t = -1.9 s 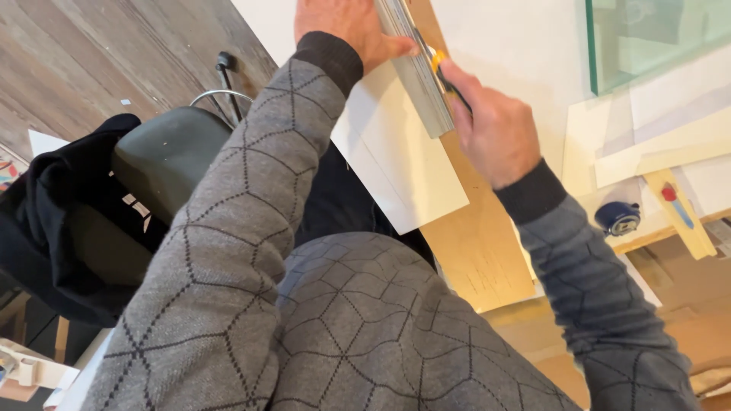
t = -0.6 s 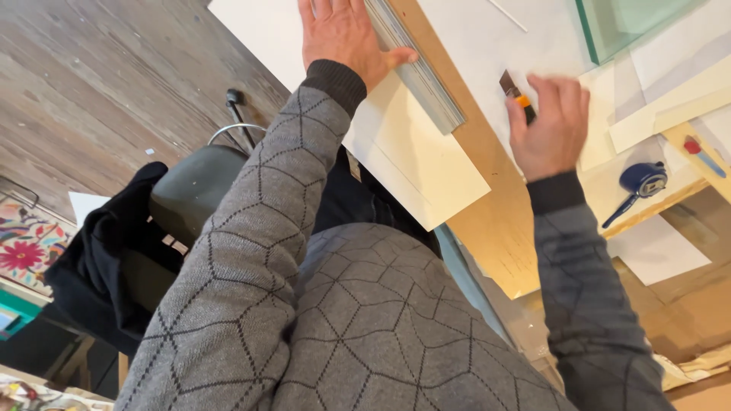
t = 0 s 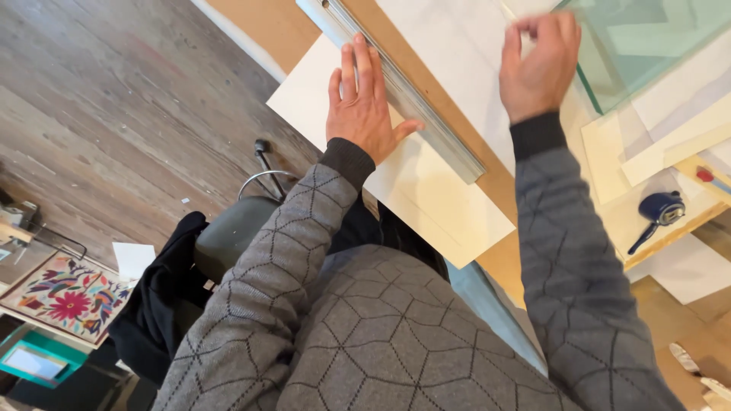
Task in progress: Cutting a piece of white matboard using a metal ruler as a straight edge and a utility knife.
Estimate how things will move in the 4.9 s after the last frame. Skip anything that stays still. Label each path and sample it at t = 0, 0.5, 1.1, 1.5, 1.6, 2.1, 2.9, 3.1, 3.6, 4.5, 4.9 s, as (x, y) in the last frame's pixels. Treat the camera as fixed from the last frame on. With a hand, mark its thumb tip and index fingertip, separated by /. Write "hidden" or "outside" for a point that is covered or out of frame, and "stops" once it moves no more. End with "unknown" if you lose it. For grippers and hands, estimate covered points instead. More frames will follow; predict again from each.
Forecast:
metal ruler: (391, 85) (391, 85) (427, 118) stops
left hand: (423, 123)/(367, 48) (408, 116)/(381, 48) (388, 100)/(387, 50) (391, 97)/(384, 44) (391, 97)/(385, 44) (390, 94)/(384, 46) (390, 96)/(384, 45) (390, 96)/(380, 44) (393, 98)/(373, 48) stops
right hand: (513, 33)/(521, 33) (507, 53)/(516, 58) (487, 197)/(512, 192) (484, 195)/(512, 192) (483, 197)/(511, 192) (483, 196)/(512, 191) (483, 198)/(510, 193) stops

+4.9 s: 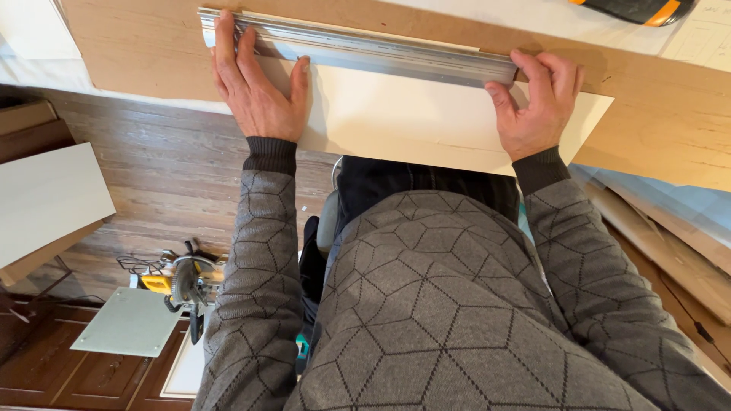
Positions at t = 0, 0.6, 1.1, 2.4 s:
left hand: (305, 58)/(247, 29) (305, 60)/(249, 31) (303, 59)/(256, 32) (321, 56)/(255, 31)

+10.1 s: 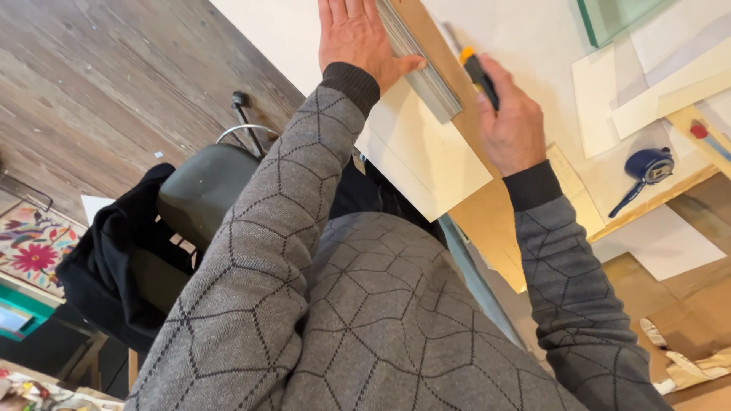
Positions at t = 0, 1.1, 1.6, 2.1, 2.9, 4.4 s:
orange and black utility knife: (479, 73) (527, 106) stops
left hand: (426, 57)/outside (406, 79)/outside (402, 85)/outside outside outside outside
right hand: (482, 97)/(487, 55) outside outside (472, 155)/(508, 150) (466, 145)/(493, 143) (464, 146)/(491, 145)

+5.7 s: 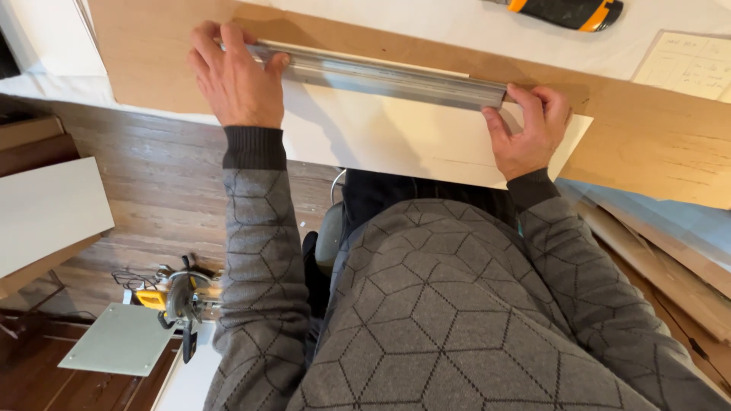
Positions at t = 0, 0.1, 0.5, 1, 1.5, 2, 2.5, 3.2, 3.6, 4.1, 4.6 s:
orange and black utility knife: (555, 9) (555, 9) (555, 9) (555, 9) (555, 9) (555, 9) (555, 9) (555, 9) (555, 9) (555, 9) (445, 5)
left hand: (283, 63)/(248, 40) (284, 64)/(249, 37) (282, 64)/(249, 37) (280, 66)/(250, 40) (277, 69)/(249, 41) (278, 69)/(249, 41) (280, 63)/(243, 37) (282, 60)/(234, 38) (312, 63)/(259, 53) (345, 58)/(270, 47) unknown
right hand: (487, 112)/(513, 92) (486, 112)/(512, 92) (485, 111)/(512, 92) (488, 96)/(507, 77) (471, 93)/(477, 79) (471, 91)/(476, 81) (471, 91)/(475, 83) (469, 91)/(474, 83) (465, 89)/(471, 79) (436, 80)/(440, 70) (460, 28)/outside

